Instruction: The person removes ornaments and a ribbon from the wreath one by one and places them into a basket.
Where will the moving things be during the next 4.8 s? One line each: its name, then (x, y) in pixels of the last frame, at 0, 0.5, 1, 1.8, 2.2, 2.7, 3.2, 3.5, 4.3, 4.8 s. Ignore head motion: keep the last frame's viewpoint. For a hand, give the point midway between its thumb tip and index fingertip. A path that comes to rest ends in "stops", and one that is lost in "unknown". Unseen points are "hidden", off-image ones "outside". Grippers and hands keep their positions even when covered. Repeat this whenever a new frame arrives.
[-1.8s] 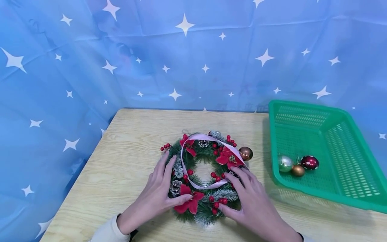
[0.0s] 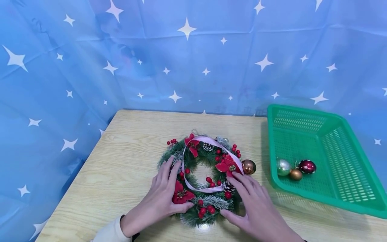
large bronze ball ornament: (249, 167) (249, 167) (249, 167) (249, 167) (249, 178) (249, 181) (249, 183) (250, 180) (281, 163) (306, 165)
left hand: (191, 181) (190, 177) (187, 174) (192, 181) (191, 179) (190, 178) (191, 175) (194, 176) stops
right hand: (227, 192) (230, 191) (227, 193) (227, 196) (243, 186) (251, 182) (251, 183) (251, 179) (285, 164) (309, 164)

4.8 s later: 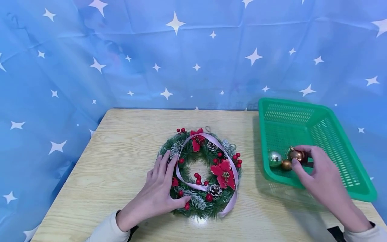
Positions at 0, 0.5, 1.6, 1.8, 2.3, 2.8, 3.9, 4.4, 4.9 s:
large bronze ball ornament: (296, 156) (304, 164) (303, 171) (301, 172) (302, 171) stops
right hand: (299, 155) (305, 163) (301, 169) (304, 168) (298, 159) (253, 176) (226, 182) (231, 182) (225, 182)

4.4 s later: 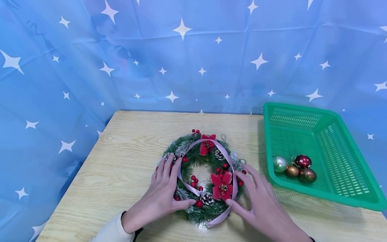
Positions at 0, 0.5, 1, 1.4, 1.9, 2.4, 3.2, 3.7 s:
small pale gold ball ornament: (242, 162) hidden hidden hidden hidden (242, 186) (248, 185) (269, 170)
right hand: (234, 186) (227, 185) (222, 190) (220, 192) (231, 188) (246, 186) (253, 187) (275, 171)

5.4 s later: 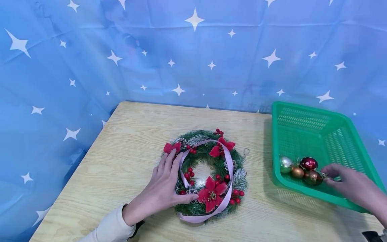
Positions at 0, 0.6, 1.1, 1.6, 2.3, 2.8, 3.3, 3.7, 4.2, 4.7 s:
left hand: (195, 172) (196, 172) (197, 172) (196, 172) (192, 171) (194, 174) (194, 173) (188, 168) stops

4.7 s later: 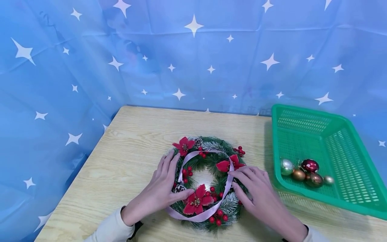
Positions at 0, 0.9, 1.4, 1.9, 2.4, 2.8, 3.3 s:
pale pink ribbon: (231, 175) (246, 168) (273, 160) (300, 157) (317, 160) (330, 160) (308, 166)
right hand: (235, 180) (256, 172) (289, 164) (326, 159) (352, 161) (367, 162) (334, 173)

